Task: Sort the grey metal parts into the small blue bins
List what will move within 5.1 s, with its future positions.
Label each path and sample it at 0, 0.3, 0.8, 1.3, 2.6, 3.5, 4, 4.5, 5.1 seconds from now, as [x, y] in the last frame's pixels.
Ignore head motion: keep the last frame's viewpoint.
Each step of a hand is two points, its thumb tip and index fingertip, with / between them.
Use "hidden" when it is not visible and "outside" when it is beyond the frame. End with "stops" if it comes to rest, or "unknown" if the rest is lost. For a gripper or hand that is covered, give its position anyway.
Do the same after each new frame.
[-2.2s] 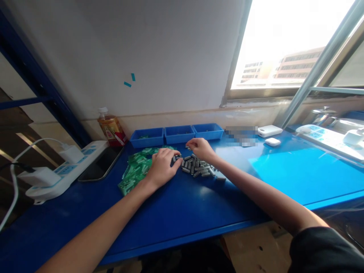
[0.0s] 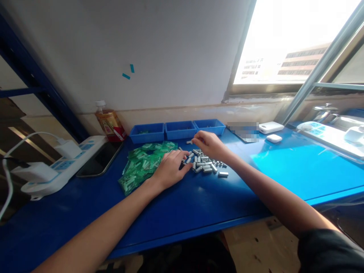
small grey metal screw: hidden hidden hidden hidden [203, 134] [203, 121] hidden hidden hidden
left hand: [191, 165]/[191, 156] [191, 168]/[192, 163] stops
right hand: [193, 139]/[196, 142] [203, 132]/[206, 130] [216, 161]/[210, 163] [211, 153]/[206, 155] [207, 135]/[202, 136] [204, 126]/[206, 120] [213, 151]/[211, 153] [205, 126]/[208, 124] [203, 139]/[201, 139]

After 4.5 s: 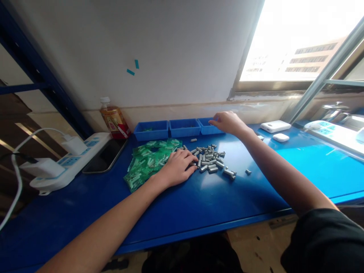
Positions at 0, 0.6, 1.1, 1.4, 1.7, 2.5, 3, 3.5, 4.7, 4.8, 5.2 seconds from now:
short grey metal screw: [248, 172] [248, 172] [248, 172] [230, 165] hidden hidden hidden hidden hidden hidden hidden
left hand: [196, 167]/[198, 162] [197, 167]/[198, 162] [196, 167]/[198, 163] [197, 167]/[198, 162] [196, 166]/[196, 161] [195, 154]/[193, 145] [196, 164]/[197, 162] stops
right hand: [210, 124]/[213, 122] [209, 137]/[206, 137] [240, 176]/[237, 164] [228, 165]/[236, 172] [200, 142]/[205, 151] [195, 147]/[196, 151] [198, 136]/[194, 134] [199, 133]/[197, 133] [203, 147]/[199, 148] [202, 148]/[199, 149] [205, 128]/[202, 128]

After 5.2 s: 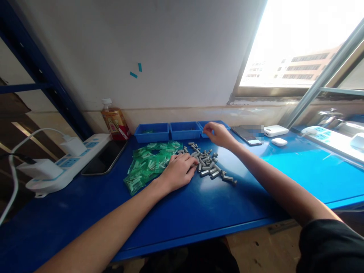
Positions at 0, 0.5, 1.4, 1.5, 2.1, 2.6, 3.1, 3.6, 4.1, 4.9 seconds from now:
grey metal sleeve: [228, 178] [228, 178] [227, 181] [219, 180] [191, 154] [193, 153] hidden hidden hidden hidden
left hand: [194, 167]/[198, 166] [194, 167]/[197, 166] [193, 167]/[198, 165] [196, 166]/[198, 163] [192, 151]/[191, 151] [193, 152]/[191, 153] [198, 167]/[200, 168] [199, 168]/[200, 169] [199, 169]/[200, 169] [196, 168]/[200, 168]
right hand: [205, 131]/[203, 131] [201, 155]/[201, 157] [230, 185]/[231, 188] [223, 182]/[223, 184] [197, 157]/[193, 154] [198, 156]/[194, 155] [223, 164]/[217, 166] [221, 171]/[219, 176] [218, 163]/[214, 166] [212, 143]/[209, 145]

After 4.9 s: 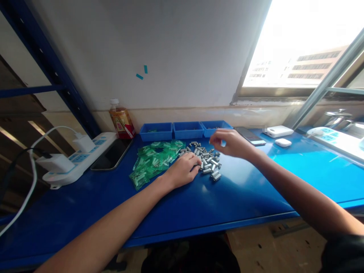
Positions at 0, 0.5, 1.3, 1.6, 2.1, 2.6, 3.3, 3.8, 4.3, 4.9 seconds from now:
grey metal sleeve: hidden hidden [191, 152] [196, 138] [195, 127] hidden hidden hidden hidden hidden
grey metal sleeve: hidden hidden hidden hidden hidden [189, 151] [190, 148] [194, 128] hidden hidden
left hand: [198, 166]/[203, 166] [193, 165]/[196, 160] [190, 151]/[188, 160] [192, 155]/[192, 157] [185, 159]/[182, 156] [187, 150]/[185, 152] [189, 147]/[190, 151] [186, 157]/[181, 156] [184, 148]/[183, 152] [190, 164]/[193, 163]
right hand: [215, 142]/[211, 144] [207, 146]/[202, 149] [193, 158]/[191, 154] [196, 139]/[199, 141] [193, 142]/[194, 141] [191, 156]/[189, 151] [192, 152]/[191, 148] [196, 131]/[197, 127] [187, 153]/[185, 149] [198, 142]/[198, 143]

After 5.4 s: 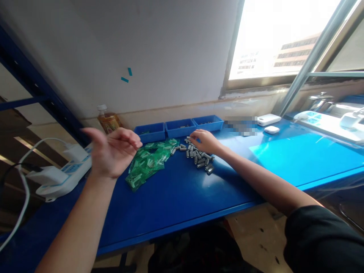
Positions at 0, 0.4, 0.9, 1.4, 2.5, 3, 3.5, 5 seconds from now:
grey metal sleeve: hidden [174, 151] [177, 147] [190, 120] hidden hidden hidden hidden
grey metal sleeve: hidden hidden hidden hidden [181, 153] [181, 151] [186, 124] hidden
left hand: [93, 123]/[136, 136] [178, 153]/[177, 150] [175, 152]/[179, 155] [190, 183]/[200, 185] [179, 153]/[180, 156] [177, 150]/[180, 152] [184, 155]/[188, 149] [191, 161]/[193, 150]
right hand: [190, 140]/[191, 141] [176, 149]/[181, 158] [179, 148]/[178, 147] [189, 121]/[190, 121] [182, 155]/[181, 153] [182, 155]/[182, 151] [185, 125]/[188, 121] [185, 130]/[186, 130]

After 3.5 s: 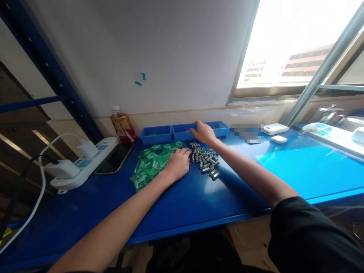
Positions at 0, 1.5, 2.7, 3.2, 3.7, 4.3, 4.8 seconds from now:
grey metal sleeve: hidden hidden [185, 155] [185, 150] [189, 127] hidden hidden
left hand: [189, 157]/[193, 152] [196, 164]/[198, 153] [182, 154]/[182, 151] [185, 153]/[186, 152] [194, 160]/[195, 154] [198, 173]/[197, 170] [191, 166]/[194, 168]
right hand: [192, 128]/[194, 124] [191, 133]/[192, 132] [186, 160]/[185, 156] [187, 153]/[187, 153] [191, 129]/[191, 127] [196, 147]/[193, 141] [198, 146]/[196, 150]

